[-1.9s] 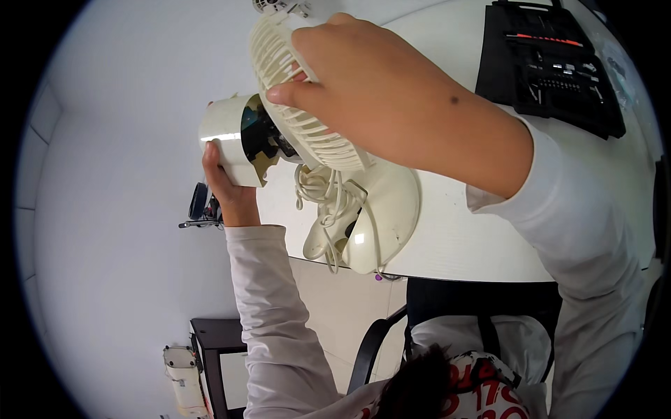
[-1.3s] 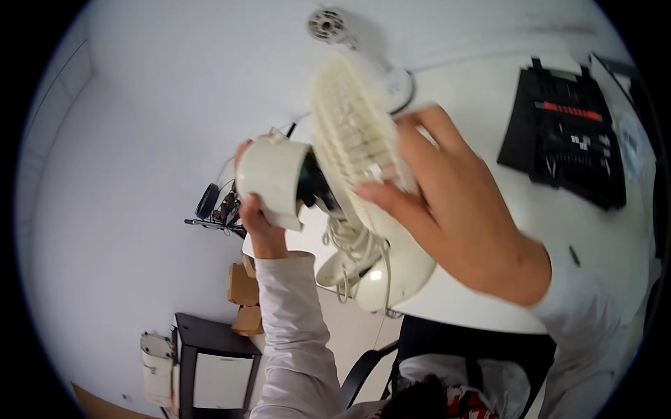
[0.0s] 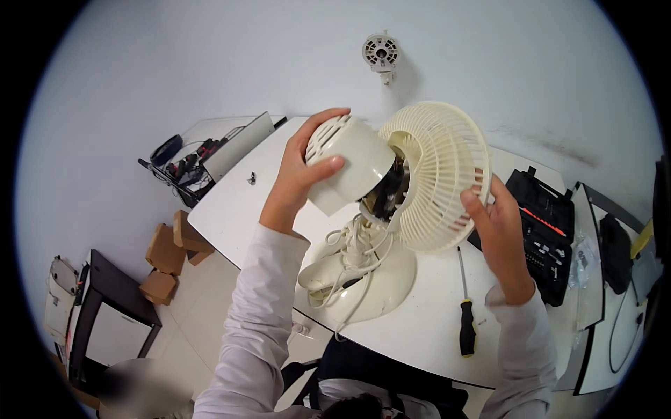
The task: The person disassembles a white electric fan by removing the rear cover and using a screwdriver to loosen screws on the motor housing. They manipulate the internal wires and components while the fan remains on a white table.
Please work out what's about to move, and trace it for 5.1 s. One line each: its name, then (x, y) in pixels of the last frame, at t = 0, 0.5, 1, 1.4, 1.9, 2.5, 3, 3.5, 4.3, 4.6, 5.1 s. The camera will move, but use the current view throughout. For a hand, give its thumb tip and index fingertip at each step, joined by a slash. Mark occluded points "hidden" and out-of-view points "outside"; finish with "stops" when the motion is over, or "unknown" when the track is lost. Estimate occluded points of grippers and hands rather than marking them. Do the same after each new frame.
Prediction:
white electric desk fan: (388, 215) (388, 215) (383, 224) (378, 227) (382, 225) stops
white vented motor cover: (348, 162) (352, 158) (362, 157) (366, 163) (370, 162) (360, 161) (346, 159) stops
left hand: (342, 163)/(345, 113) (342, 189)/(328, 123) (344, 188)/(333, 138) (336, 200)/(336, 151) (338, 195)/(336, 150) (326, 193)/(329, 153) (306, 182)/(314, 157) (302, 163)/(326, 147) (324, 187)/(323, 148) (334, 192)/(333, 152) (330, 185)/(333, 145)
right hand: (463, 191)/(461, 177) (478, 184)/(501, 156) (402, 197)/(399, 122) (416, 178)/(399, 118) (428, 174)/(407, 122) (413, 172)/(389, 122) (397, 163)/(374, 125) (395, 168)/(383, 122) (393, 174)/(401, 136) (391, 175)/(395, 130) (393, 176)/(394, 136)

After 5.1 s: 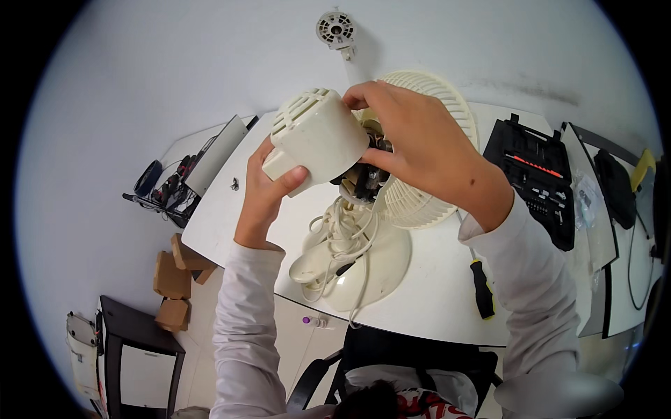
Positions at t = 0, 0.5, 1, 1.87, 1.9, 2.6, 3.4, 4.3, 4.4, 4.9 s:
white electric desk fan: (371, 201) (364, 203) (355, 207) (359, 207) (360, 207) (359, 199) (369, 202) (376, 175) (373, 173) (363, 169)
white vented motor cover: (318, 138) (310, 137) (305, 138) (311, 132) (312, 132) (313, 125) (299, 134) (303, 123) (289, 124) (285, 110)
left hand: (304, 169)/(301, 130) (285, 171)/(297, 130) (265, 174)/(284, 133) (282, 160)/(292, 119) (284, 159)/(294, 119) (299, 155)/(299, 116) (279, 174)/(288, 129) (310, 153)/(288, 109) (278, 154)/(283, 111) (243, 125)/(278, 90)
right hand: (368, 146)/(359, 104) (376, 138)/(361, 101) (354, 108)/(353, 99) (364, 109)/(362, 104) (365, 110)/(362, 104) (376, 108)/(363, 100) (378, 115)/(382, 66) (376, 93)/(371, 51) (368, 88)/(359, 45) (354, 85)/(326, 43)

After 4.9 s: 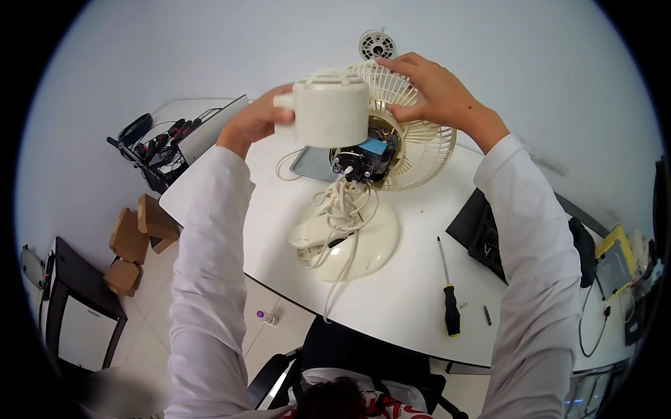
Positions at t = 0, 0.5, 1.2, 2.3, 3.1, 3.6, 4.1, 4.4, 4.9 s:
white electric desk fan: (365, 182) (372, 181) (386, 186) (379, 187) (379, 187) (378, 194) (385, 195) stops
white vented motor cover: (328, 108) (296, 33) (266, 168) (250, 200) (249, 207) stops
black and yellow screwdriver: (448, 287) (448, 287) (448, 287) (448, 287) (460, 286) (493, 280) (573, 301) (553, 288) (519, 266)
left hand: (293, 108)/(321, 87) (233, 38)/(277, 29) (242, 182)/(272, 163) (257, 220)/(235, 189) (316, 247)/(298, 204) (347, 278)/(345, 256) (350, 297)/(353, 281) stops
right hand: (393, 109)/(381, 62) (410, 116)/(398, 74) (423, 122)/(411, 82) (442, 309)/(444, 270) (460, 321)/(472, 301) (484, 327)/(511, 312) (571, 329)/(595, 320) (572, 361)/(597, 330) (528, 352)/(575, 328)

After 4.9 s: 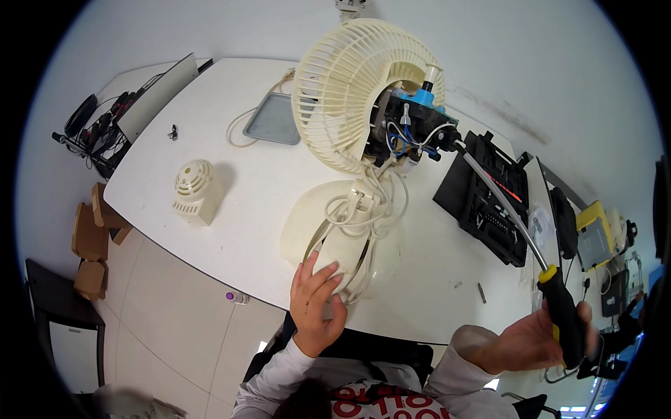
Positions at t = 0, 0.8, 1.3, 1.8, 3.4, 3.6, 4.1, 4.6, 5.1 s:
black and yellow screwdriver: (541, 262) (536, 253) (535, 252) (537, 252) (532, 222) (535, 229) (541, 238) (538, 245) (551, 227)
right hand: (550, 356)/(589, 329) (551, 349)/(582, 317) (551, 345)/(582, 315) (551, 347)/(581, 314) (569, 291)/(569, 258) (571, 301)/(578, 268) (578, 351)/(623, 313) unknown

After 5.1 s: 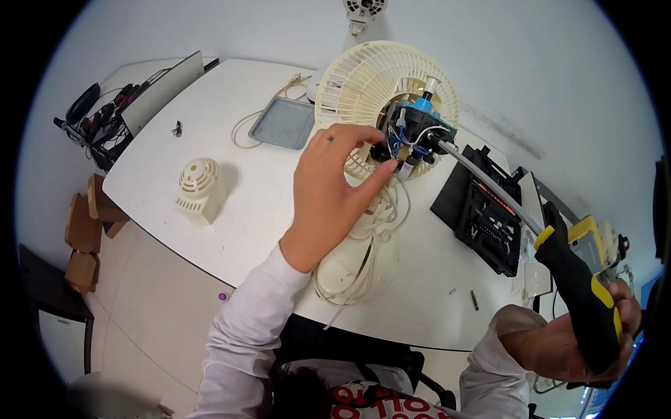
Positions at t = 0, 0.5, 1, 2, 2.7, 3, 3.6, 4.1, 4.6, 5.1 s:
black and yellow screwdriver: (543, 236) (552, 228) (562, 229) (576, 216) (613, 207) (614, 212) (571, 242) (562, 263) (564, 245) (574, 256)
left hand: (389, 172)/(376, 140) (390, 207)/(382, 189) unknown

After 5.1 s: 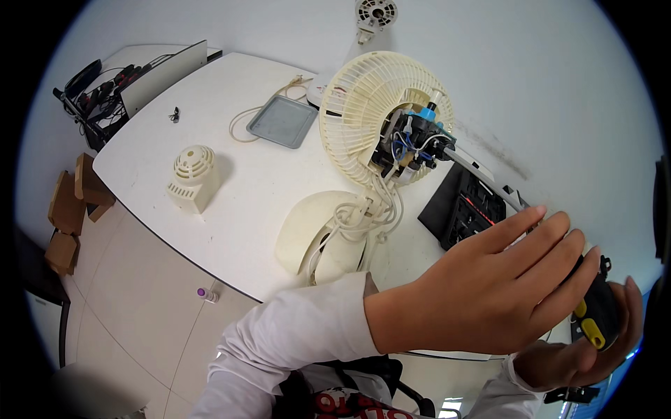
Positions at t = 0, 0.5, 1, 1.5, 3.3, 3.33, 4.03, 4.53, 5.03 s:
black and yellow screwdriver: (561, 257) (565, 241) (561, 237) (555, 230) (554, 231) (555, 231) (556, 264) (562, 245) (559, 223)
left hand: (559, 294)/(579, 249) (566, 279)/(582, 236) (562, 268)/(578, 229) (550, 264)/(568, 227) (557, 281)/(577, 235) (557, 281)/(577, 235) (560, 283)/(580, 238) (561, 279)/(579, 234) (554, 264)/(581, 228)
right hand: (587, 366)/(626, 281) (588, 342)/(614, 283) (592, 306)/(609, 290) (598, 339)/(630, 273) (613, 337)/(636, 285) (611, 337)/(634, 289) (593, 355)/(637, 289) (573, 331)/(612, 304) (628, 322)/(636, 262)

